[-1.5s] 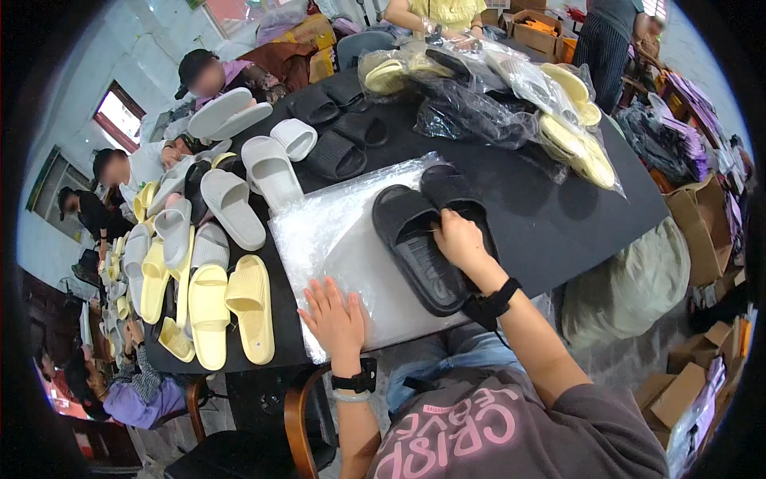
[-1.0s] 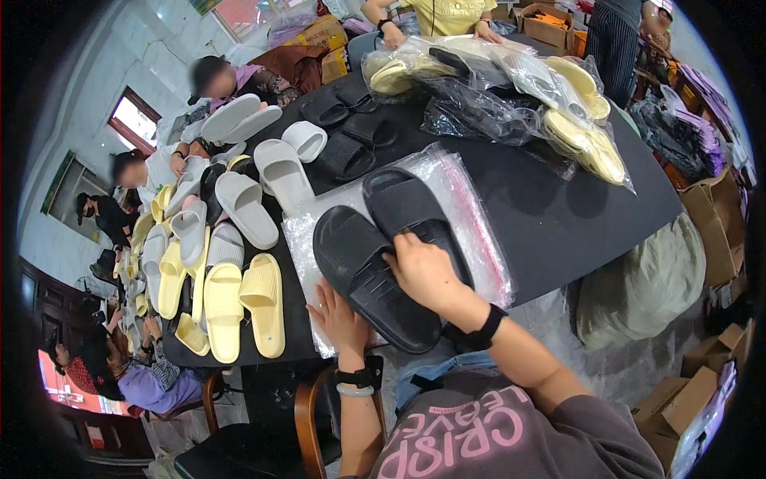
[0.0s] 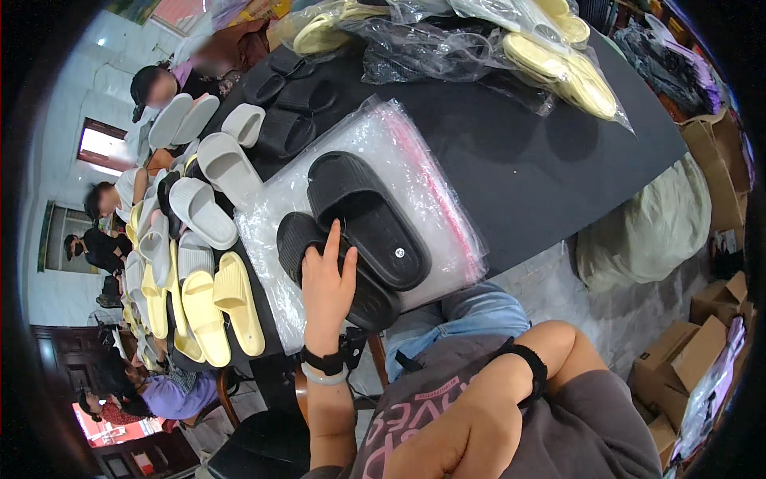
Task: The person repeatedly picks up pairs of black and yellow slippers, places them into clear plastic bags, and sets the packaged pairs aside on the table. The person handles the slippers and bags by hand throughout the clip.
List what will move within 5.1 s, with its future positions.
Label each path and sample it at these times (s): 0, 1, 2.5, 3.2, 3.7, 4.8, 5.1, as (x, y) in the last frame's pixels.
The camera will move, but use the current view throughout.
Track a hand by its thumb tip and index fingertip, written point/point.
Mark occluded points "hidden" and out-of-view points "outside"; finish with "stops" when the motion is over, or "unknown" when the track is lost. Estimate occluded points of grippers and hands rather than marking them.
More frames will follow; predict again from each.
pair of black slippers: (349, 239) (308, 268) (206, 301) (182, 311) (178, 312) (199, 314) (199, 314)
left hand: (349, 252)/(334, 226) (320, 283)/(298, 268) (242, 297)/(208, 289) (214, 311)/(186, 305) (207, 314)/(179, 305) (253, 308)/(238, 298) (289, 305)/(272, 289)
right hand: outside (404, 245)/(397, 207) (415, 246)/(404, 207) (419, 244)/(409, 205) (418, 241)/(409, 204) (456, 223)/(459, 177) (442, 235)/(452, 183)

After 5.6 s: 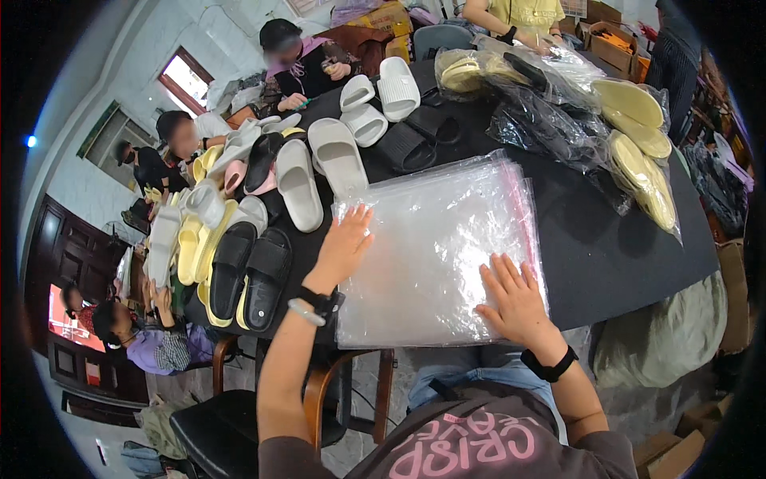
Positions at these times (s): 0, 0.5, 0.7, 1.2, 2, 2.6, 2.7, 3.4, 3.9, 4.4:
pair of yellow slippers: (643, 180) (643, 180) (643, 180) (643, 180) (658, 231) (458, 273) (447, 257) stops
clear plastic bag: (645, 186) (645, 186) (645, 186) (645, 186) (652, 229) (453, 272) (447, 258) (450, 261) (447, 258) (443, 263)
left hand: (372, 242)/(365, 213) (368, 263)/(356, 228) (401, 309)/(392, 273) (427, 311)/(410, 280) (426, 314)/(408, 283) (435, 314)/(421, 281) (437, 312)/(425, 280) (436, 315)/(426, 284) (397, 325)/(389, 300) (353, 310)/(338, 292)

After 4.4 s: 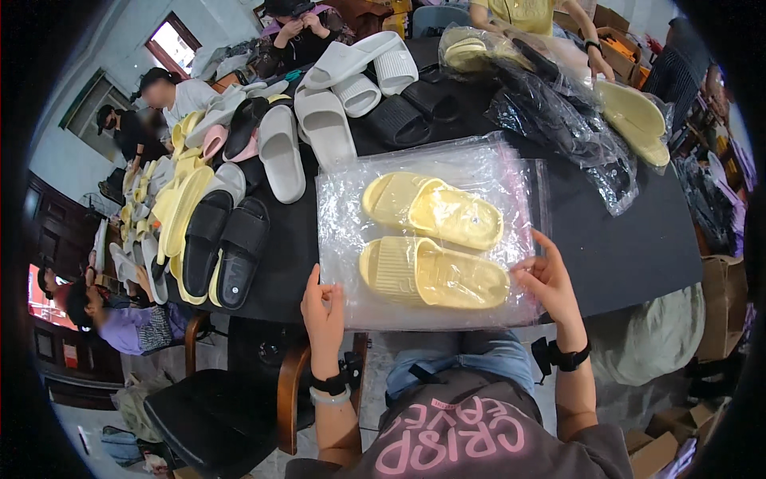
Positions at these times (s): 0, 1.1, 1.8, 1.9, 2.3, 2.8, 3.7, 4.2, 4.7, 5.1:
pair of yellow slippers: (433, 242) (422, 254) (524, 243) (553, 246) (490, 266) (428, 242) (426, 240) (239, 228) (214, 219) (218, 214)
left hand: (333, 291)/(317, 271) (372, 281)/(359, 255) (395, 286)/(359, 254) (401, 288)/(365, 253) (392, 287)/(365, 256) (383, 290)/(368, 259) (430, 256)/(424, 228) (250, 235)/(240, 220) (222, 214)/(214, 204) (221, 212)/(215, 203)
right hand: (519, 275)/(535, 231) (445, 290)/(428, 275) (535, 258)/(529, 251) (567, 258)/(559, 249) (523, 330)/(521, 302) (429, 289)/(426, 253) (476, 295)/(489, 256) stops

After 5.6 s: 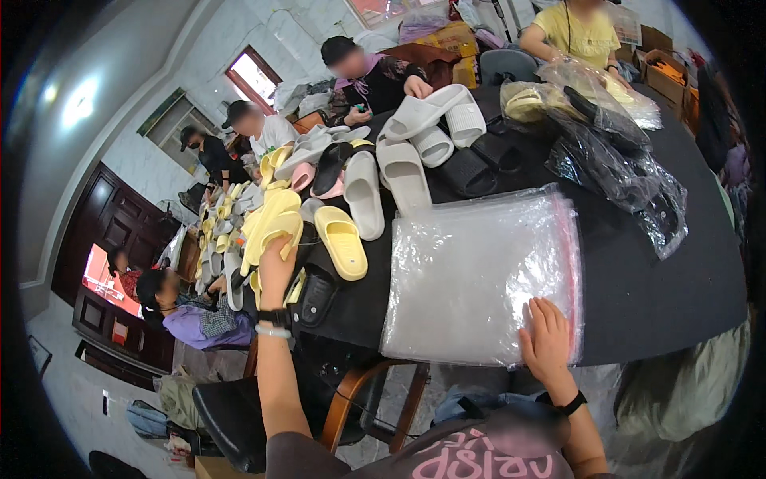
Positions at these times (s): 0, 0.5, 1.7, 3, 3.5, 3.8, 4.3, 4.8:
pair of black slippers: (596, 162) (596, 162) (596, 162) (596, 162) (602, 161) (591, 135) (488, 137) (502, 279)
clear plastic bag: (596, 162) (596, 162) (596, 162) (596, 162) (598, 162) (594, 142) (511, 142) (519, 287)
stack of clear plastic bags: (481, 278) (481, 278) (491, 276) (499, 274) stops
left hand: (299, 251)/(293, 238) (417, 312)/(402, 285) (406, 287)/(402, 253) (488, 335)/(477, 298) (494, 337)/(480, 299) (495, 338)/(481, 300) (497, 336)/(484, 298) (494, 341)/(484, 322)
right hand: (524, 331)/(534, 301) (520, 339)/(530, 304) (571, 319)/(580, 280) (578, 284)/(586, 241) (611, 184)/(613, 152) (637, 164)/(636, 136) (584, 205)/(558, 180) (584, 328)/(572, 312)

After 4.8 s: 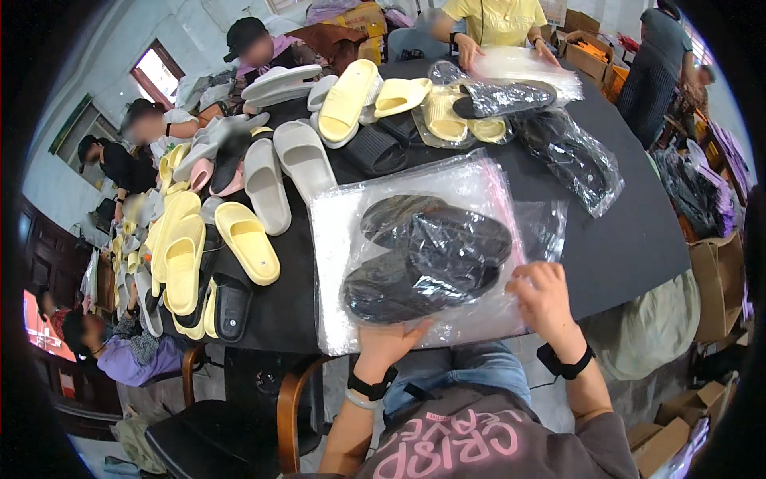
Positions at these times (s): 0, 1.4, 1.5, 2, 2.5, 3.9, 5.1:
pair of black slippers: (425, 257) (430, 262) (431, 263) (427, 254) (409, 255) (399, 259) (530, 272)
clear plastic bag: (445, 263) (449, 269) (448, 270) (444, 262) (424, 264) (416, 262) (414, 257)
left hand: (428, 323)/(413, 305) (346, 317)/(334, 293) (372, 314)/(348, 285) (413, 322)/(363, 279) (366, 309)/(340, 284) (339, 302)/(335, 283) (372, 320)/(355, 292)
right hand: (523, 297)/(509, 283) (525, 284)/(506, 271) (505, 286)/(489, 261) (491, 236)/(469, 224) (477, 235)/(448, 224) (396, 281)/(385, 272) (582, 322)/(582, 305)

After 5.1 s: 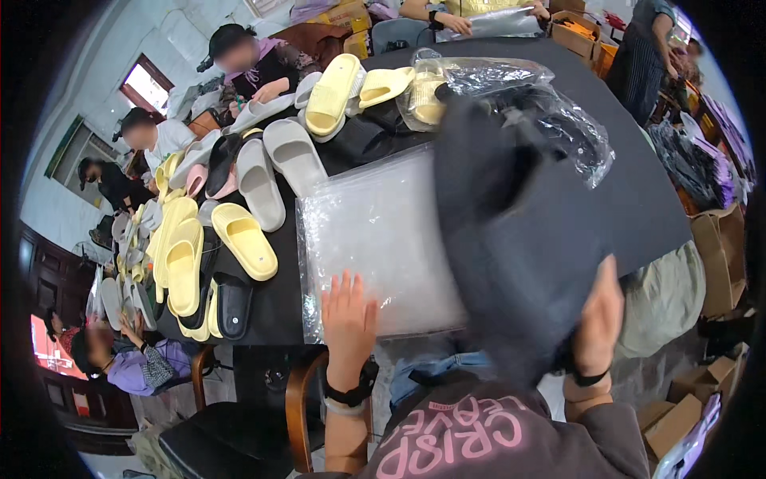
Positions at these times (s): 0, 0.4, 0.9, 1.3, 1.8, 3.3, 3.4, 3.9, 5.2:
pair of black slippers: (521, 245) (454, 269) (458, 272) (459, 272) (458, 271) (416, 259) (416, 259) (405, 265) (218, 227)
left hand: (370, 308)/(352, 281) (395, 306)/(361, 273) (351, 309)/(325, 268) (375, 239)/(371, 205) (366, 250)/(351, 219) (373, 302)/(356, 268) (386, 301)/(371, 265) (412, 276)/(396, 256) (261, 244)/(228, 223)
right hand: (578, 293)/(577, 276) (446, 286)/(444, 259) (457, 290)/(451, 267) (457, 290)/(452, 268) (455, 290)/(451, 267) (494, 260)/(488, 235) (492, 261)/(486, 237) (484, 269)/(478, 242) (469, 287)/(470, 252)

